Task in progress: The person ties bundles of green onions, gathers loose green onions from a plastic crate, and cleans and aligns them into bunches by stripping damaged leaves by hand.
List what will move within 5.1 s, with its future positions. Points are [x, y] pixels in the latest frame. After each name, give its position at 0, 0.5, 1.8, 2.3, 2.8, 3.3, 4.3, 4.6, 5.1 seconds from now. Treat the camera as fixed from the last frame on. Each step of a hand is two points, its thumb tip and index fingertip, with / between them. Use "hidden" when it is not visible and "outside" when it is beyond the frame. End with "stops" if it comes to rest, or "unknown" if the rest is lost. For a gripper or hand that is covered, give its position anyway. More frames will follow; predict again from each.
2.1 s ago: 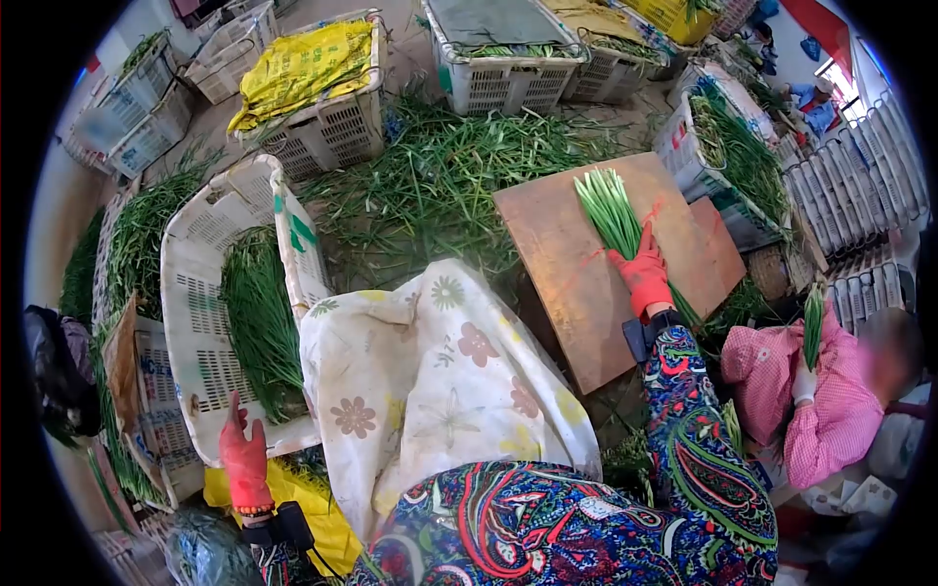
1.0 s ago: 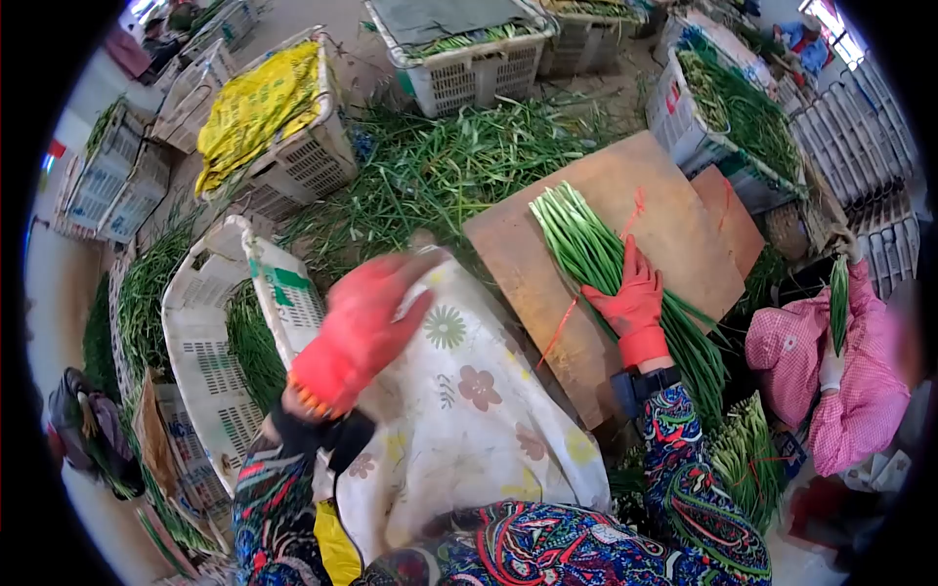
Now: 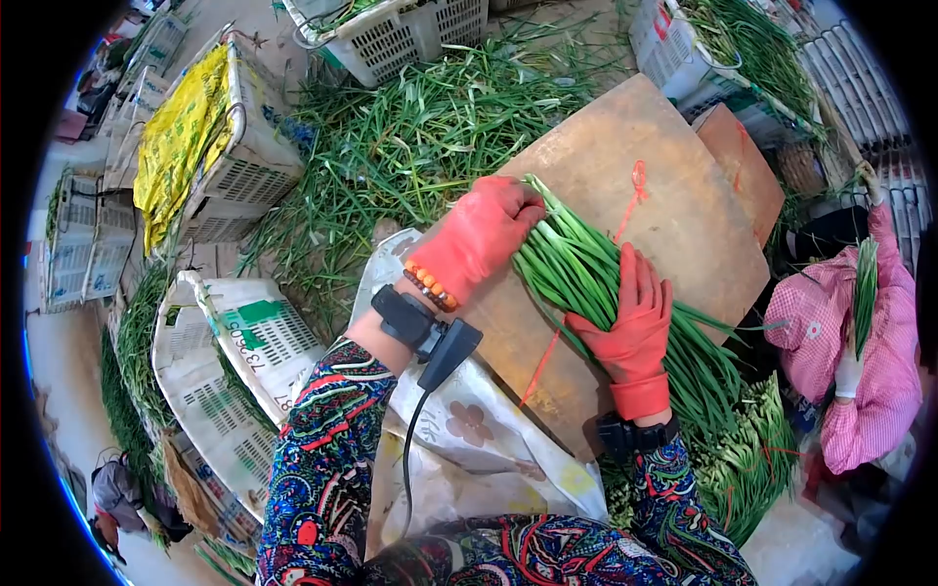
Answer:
trimmed green onion bundle: [616, 297] [616, 298] [614, 302] [614, 301] [616, 303] [617, 305] [619, 308] [620, 305] [296, 473]
damaged green onion leaf: hidden [519, 222] [350, 97] hidden hidden hidden hidden hidden hidden
left hand: [536, 212]/[536, 208] [531, 217]/[533, 202] [295, 139]/[273, 138] [551, 242]/[554, 234] [568, 230]/[561, 237] [564, 236]/[553, 244] [124, 225]/[127, 222] [140, 260]/[147, 245] [221, 519]/[219, 502]
right hand: [571, 316]/[632, 247] [571, 320]/[634, 250] [572, 318]/[636, 249] [609, 292]/[635, 251] [612, 294]/[636, 256] unknown

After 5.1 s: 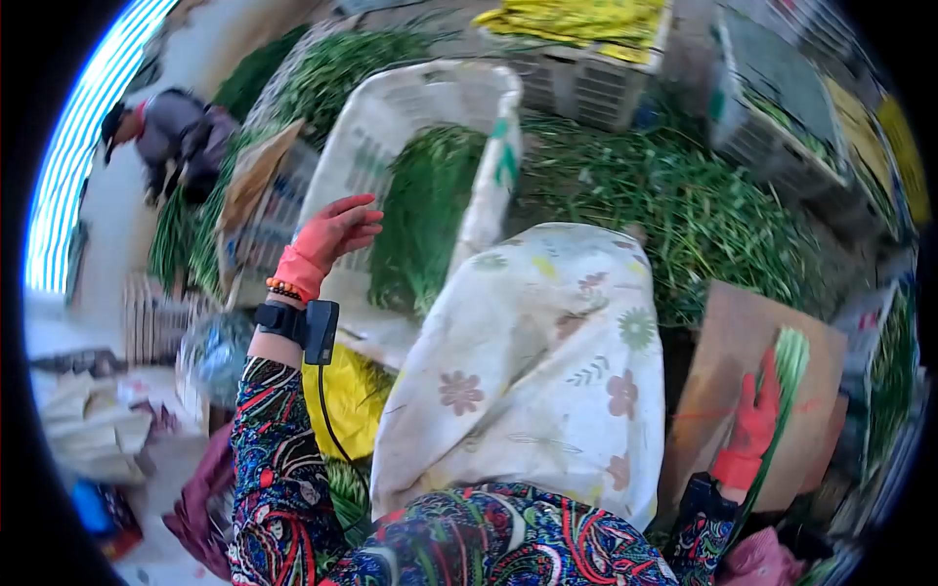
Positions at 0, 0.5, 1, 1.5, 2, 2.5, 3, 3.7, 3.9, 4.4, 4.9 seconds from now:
bunch of loose green onions: hidden [417, 227] [436, 233] [440, 235] [451, 235] [451, 225] [429, 210] [423, 203] [407, 203] [418, 402] [436, 372]
left hand: [362, 206]/[374, 197] [390, 246]/[390, 251] [450, 277]/[440, 283] [438, 277]/[434, 269] [454, 283]/[438, 274] [445, 281]/[435, 269] [406, 245]/[415, 242] [431, 250]/[411, 258] [388, 202]/[402, 204] [402, 395]/[461, 389] [434, 368]/[469, 347]
right hand: [738, 376]/[761, 354] [478, 189]/[474, 172] [462, 178]/[463, 174] [463, 178]/[465, 176] [462, 176]/[466, 175] [467, 177]/[470, 178] [441, 202]/[454, 218] [423, 224]/[412, 236] [420, 224]/[407, 240] [506, 387]/[478, 394] [492, 385]/[474, 361]

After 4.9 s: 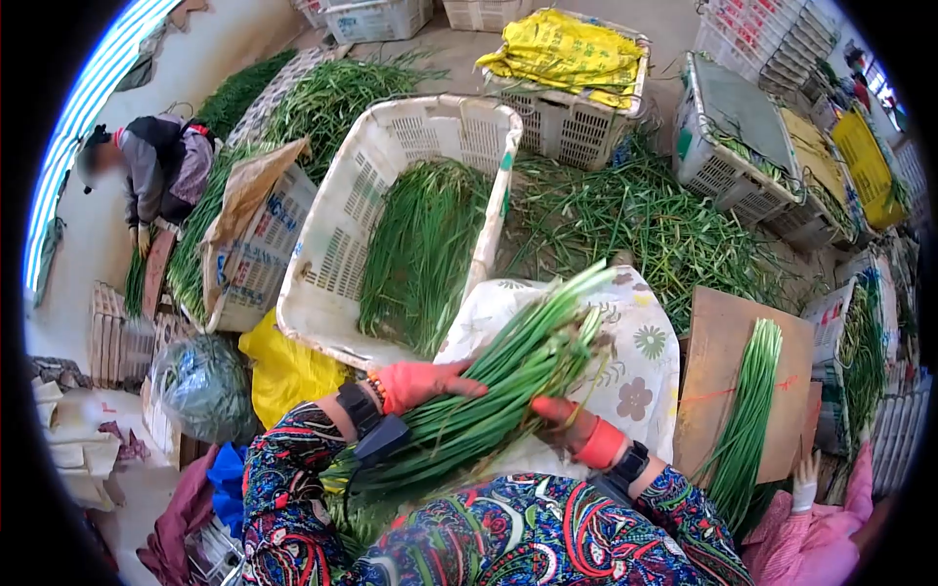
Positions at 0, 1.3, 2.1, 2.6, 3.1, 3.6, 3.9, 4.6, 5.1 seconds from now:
bunch of loose green onions: [484, 396] [543, 262] [601, 212] [593, 191] [520, 320] [487, 320] [480, 327] [487, 321] [499, 330]
left hand: [492, 389]/[505, 370] [569, 242]/[564, 248] [616, 209]/[606, 183] [573, 259]/[574, 233] [425, 412]/[434, 381] [425, 418]/[426, 385] [428, 422]/[430, 391] [424, 420]/[424, 389] [426, 415]/[419, 369]
right hand: [542, 399]/[511, 383] [555, 239]/[538, 242] [637, 183]/[619, 181] [632, 185]/[605, 173] [645, 233]/[631, 229] [614, 264]/[604, 275] [557, 294]/[565, 294] [615, 255]/[623, 228] [702, 211]/[691, 204]

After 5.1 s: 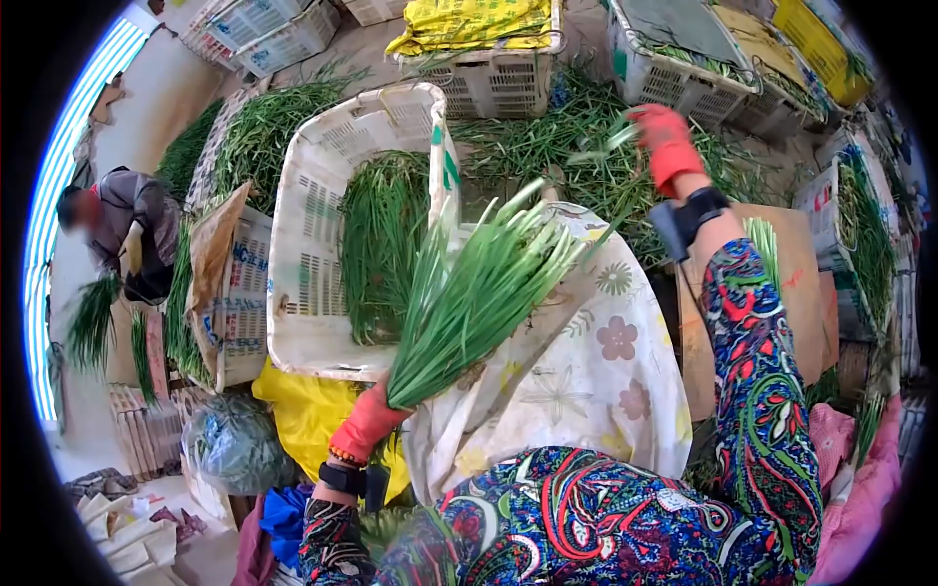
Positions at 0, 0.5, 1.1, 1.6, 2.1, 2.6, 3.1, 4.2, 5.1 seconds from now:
bunch of loose green onions: [466, 305] [451, 313] [463, 301] [454, 307] [463, 304] [465, 303] [458, 310] [446, 299] [442, 305]
left hand: [418, 409]/[401, 366] [416, 413]/[408, 373] [424, 419]/[419, 380] [426, 417]/[419, 382] [426, 412]/[408, 370] [427, 415]/[413, 374] [429, 416]/[413, 373] [418, 425]/[418, 405] [419, 423]/[424, 413]
right hand: [642, 121]/[628, 117] [509, 266]/[497, 252] [631, 97]/[636, 92] [518, 247]/[524, 235] [524, 215]/[532, 206] [549, 154]/[540, 155] [522, 257]/[540, 228] [601, 90]/[595, 86] [510, 252]/[516, 253]

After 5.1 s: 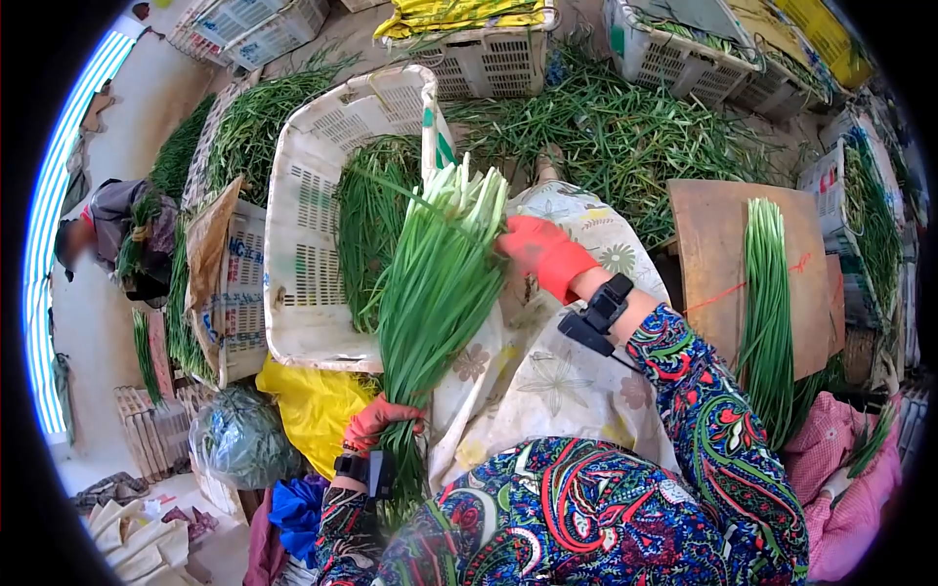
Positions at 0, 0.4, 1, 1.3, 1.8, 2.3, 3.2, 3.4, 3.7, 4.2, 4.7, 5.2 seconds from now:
left hand: [417, 415]/[422, 405] [419, 413]/[422, 404] [429, 413]/[431, 398] [426, 414]/[429, 404] [423, 417]/[425, 398] [420, 417]/[423, 395] [420, 412]/[423, 401] [416, 412]/[425, 403] [413, 414]/[429, 402] [415, 414]/[416, 399] [417, 411]/[417, 392] [415, 408]/[416, 384]
right hand: [506, 235]/[512, 237] [635, 101]/[635, 85] [484, 245]/[502, 242] [518, 202]/[529, 203] [536, 209]/[510, 194] [564, 130]/[558, 131] [581, 165]/[584, 162] [619, 190]/[621, 166] [488, 297]/[477, 288] [627, 115]/[612, 123] [483, 215]/[493, 230] [643, 84]/[645, 90]

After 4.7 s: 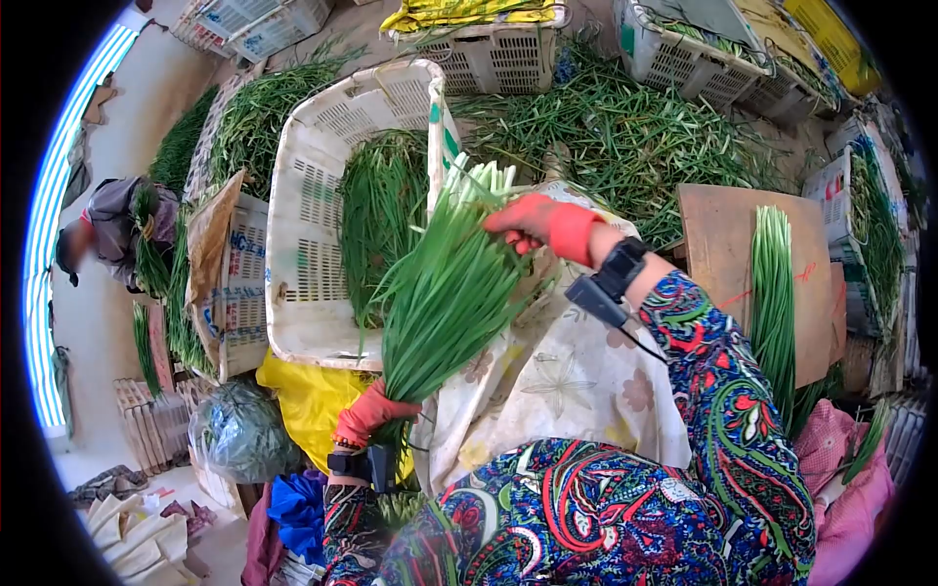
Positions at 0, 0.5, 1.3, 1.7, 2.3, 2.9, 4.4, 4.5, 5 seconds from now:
bunch of loose green onions: [447, 293] [455, 290] [472, 288] [471, 280] [471, 286] [471, 289] [495, 311] [495, 311] [505, 317]
left hand: [420, 412]/[421, 392] [418, 409]/[419, 384] [420, 398]/[418, 366] [423, 401]/[423, 371] [420, 396]/[415, 363] [421, 396]/[419, 365] [404, 389]/[410, 349] [403, 389]/[412, 350] [402, 387]/[414, 359]
right hand: [491, 216]/[501, 232] [656, 87]/[657, 93] [636, 119]/[639, 115] [571, 237]/[555, 192] [553, 205]/[541, 199] [700, 92]/[699, 78] [595, 147]/[583, 149] [596, 153]/[586, 158] [562, 219]/[555, 239]

